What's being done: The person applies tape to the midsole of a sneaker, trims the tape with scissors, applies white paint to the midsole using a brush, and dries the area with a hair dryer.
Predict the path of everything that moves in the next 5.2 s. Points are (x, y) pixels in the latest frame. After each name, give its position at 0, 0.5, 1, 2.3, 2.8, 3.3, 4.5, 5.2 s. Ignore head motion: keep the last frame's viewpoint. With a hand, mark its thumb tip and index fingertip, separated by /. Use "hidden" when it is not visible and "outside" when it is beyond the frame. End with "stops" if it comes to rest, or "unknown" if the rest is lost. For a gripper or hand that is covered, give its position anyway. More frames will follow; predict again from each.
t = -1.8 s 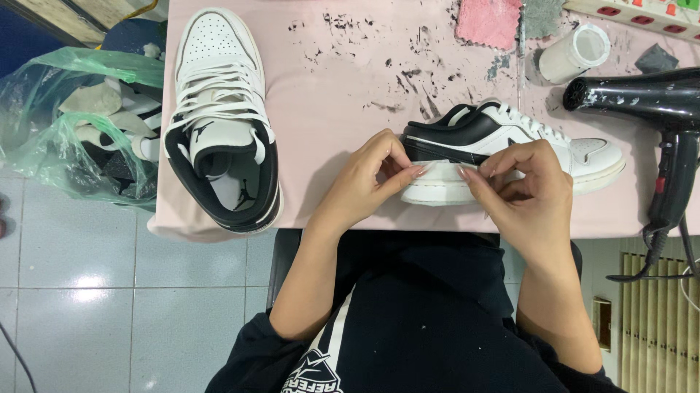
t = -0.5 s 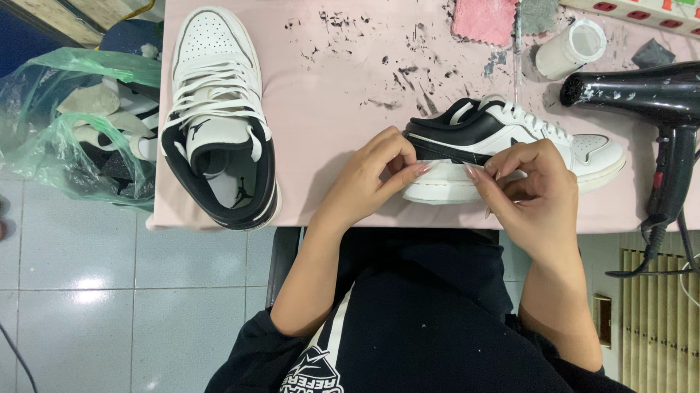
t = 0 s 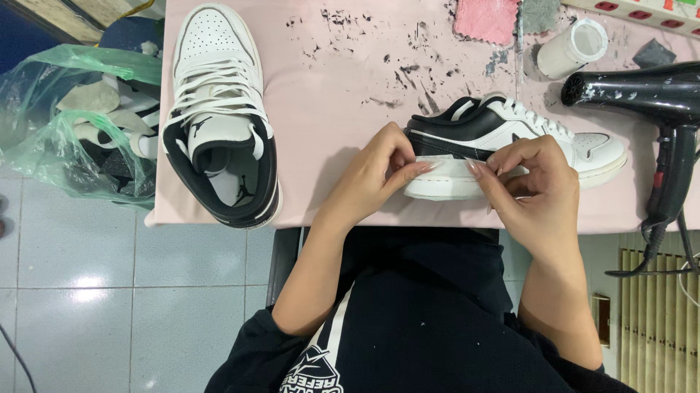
white and black sneaker with taped midsole: (509, 147) (510, 147) (512, 147) (513, 148) (515, 149) (516, 146) (519, 145) (529, 143)
strip of masking tape: (448, 167) (447, 168) (448, 168) (452, 169) (454, 168) (461, 165) (456, 160) (473, 157)
left hand: (426, 167)/(404, 157) (424, 169)/(414, 137) (439, 174)/(423, 114) (452, 174)/(425, 113) (454, 181)/(430, 114) (443, 172)/(432, 112) (430, 168)/(426, 109) (474, 157)/(454, 112)
right hand: (478, 169)/(509, 164) (481, 168)/(508, 164) (479, 169)/(510, 164) (482, 176)/(505, 170) (483, 179)/(505, 170) (496, 172)/(518, 146) (469, 194)/(484, 172) (474, 203)/(509, 145)

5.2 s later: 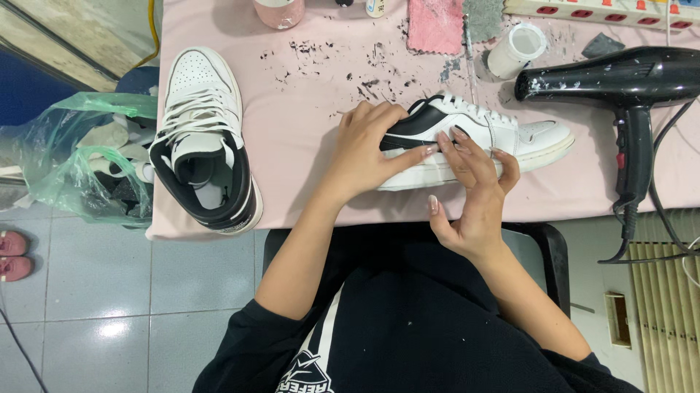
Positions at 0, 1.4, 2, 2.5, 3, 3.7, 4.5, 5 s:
white and black sneaker with taped midsole: (470, 140) (504, 151) (487, 151) (514, 127) (512, 123) (525, 106) (379, 169) (375, 171)
strip of masking tape: (424, 157) (441, 190) (458, 195) (431, 175) (382, 179) (390, 185) hidden hidden
left hand: (428, 157)/(407, 121) (445, 151)/(435, 148) (444, 236)/(452, 146) (418, 193)/(377, 94) (413, 179)/(363, 117) (424, 184)/(362, 121) (346, 116)/(400, 95) (341, 109)/(397, 85)
right hand: (429, 198)/(448, 142) (592, 162)/(537, 102) (584, 129)/(520, 83) (613, 152)/(556, 80) (470, 179)/(505, 125) (475, 180)/(512, 127) (403, 205)/(424, 167) (383, 215)/(417, 156)

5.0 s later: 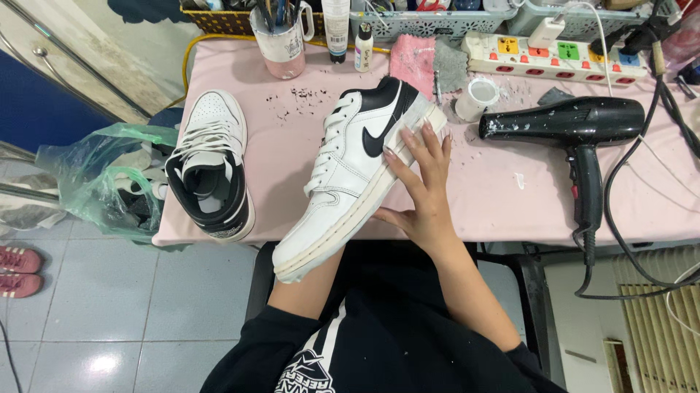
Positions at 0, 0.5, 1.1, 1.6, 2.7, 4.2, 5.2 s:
white and black sneaker with taped midsole: (359, 175) (378, 174) (373, 169) (374, 162) (407, 125) (389, 107) (389, 107)
strip of masking tape: hidden hidden hidden hidden (420, 176) (395, 153) (395, 153)
thin clear-handled paintbrush: (439, 104) (439, 104) (439, 104) (439, 104) hidden (539, 85) (511, 93)
white paint tube with black cap: (337, 27) (337, 27) (337, 27) (337, 27) (337, 27) (337, 27) (359, 75)
left hand: (333, 124)/(380, 110) (353, 136)/(398, 127) (345, 116)/(383, 106) (331, 115)/(361, 102) (390, 124)/(385, 121) (341, 81)/(325, 59) (369, 77)/(356, 54)
right hand: (365, 213)/(387, 156) (353, 212)/(418, 185) (378, 202)/(419, 192) (357, 201)/(421, 188) (450, 111)/(458, 109) (518, 84)/(514, 86) (546, 83)/(538, 93)

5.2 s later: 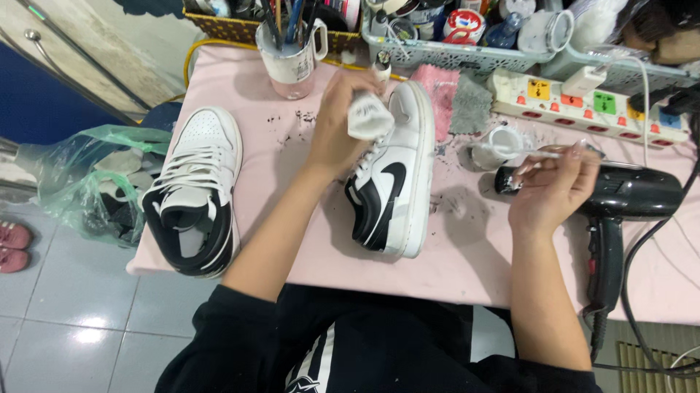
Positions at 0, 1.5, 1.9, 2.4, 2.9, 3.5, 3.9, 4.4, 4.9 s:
thin clear-handled paintbrush: (538, 154) (451, 234) (501, 181) (483, 242) (490, 235) (499, 232) (484, 236) (547, 181) (529, 287)
white paint tube with black cap: (369, 115) (373, 175) (375, 171) (377, 170) (381, 170) (381, 158) (376, 162) (380, 155) (368, 124)
left hand: (381, 115)/(368, 90) (376, 159)/(366, 146) (372, 155)/(364, 143) (374, 164)/(371, 145) (371, 170)/(376, 147) (385, 178)/(385, 147) (383, 180)/(386, 147) (387, 175)/(386, 142) (381, 146)/(360, 126)
right hand: (580, 149)/(569, 156) (445, 210)/(459, 217) (588, 160)/(581, 178) (471, 223)/(484, 223) (470, 207)/(482, 211) (485, 198)/(498, 201) (506, 213)/(514, 212) (632, 171)/(613, 182) (538, 269)/(547, 265)

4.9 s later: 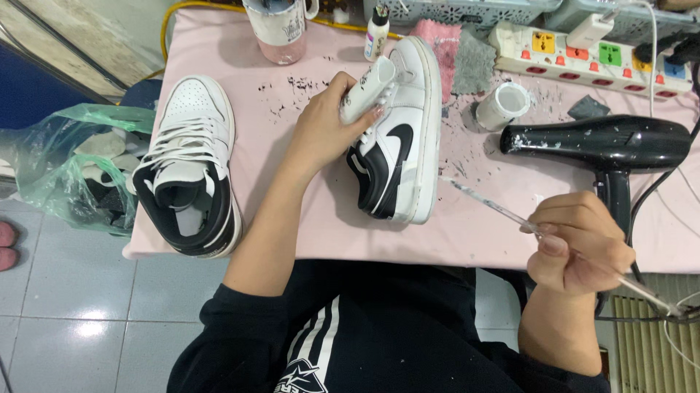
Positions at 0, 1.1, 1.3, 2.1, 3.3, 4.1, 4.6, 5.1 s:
thin clear-handled paintbrush: (558, 242) (500, 232) (500, 264) (521, 215) (503, 259) (508, 274) (492, 257) (498, 221)
white paint tube with black cap: (367, 91) (360, 81) stops
right hand: (557, 227)/(565, 223) (489, 217)/(495, 223) (490, 237)/(494, 240) (502, 208)/(509, 214) (489, 240)/(491, 247) (482, 250)/(487, 253) (467, 239)/(481, 243) (481, 205)/(492, 213)

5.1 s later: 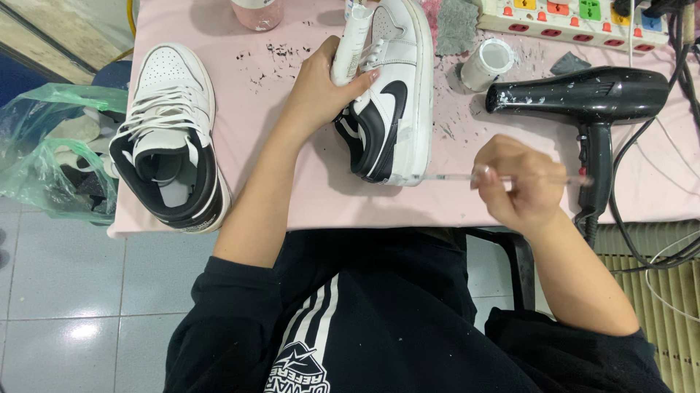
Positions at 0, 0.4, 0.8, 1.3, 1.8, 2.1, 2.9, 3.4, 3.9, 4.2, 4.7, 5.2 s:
thin clear-handled paintbrush: (498, 178) (515, 130) (518, 100) (528, 92) (496, 141) (569, 119) (497, 177) (453, 251) (500, 238) (476, 243) (487, 222) (495, 195)
right hand: (481, 163)/(491, 171) (500, 111)/(510, 122) (518, 74)/(522, 89) (520, 70)/(531, 82) (477, 121)/(490, 127) (538, 92)/(549, 97) (488, 165)/(493, 169) (449, 237)/(462, 244) (476, 213)/(475, 223) (455, 224)/(467, 228) (474, 201)/(478, 208) (486, 178)/(494, 188)

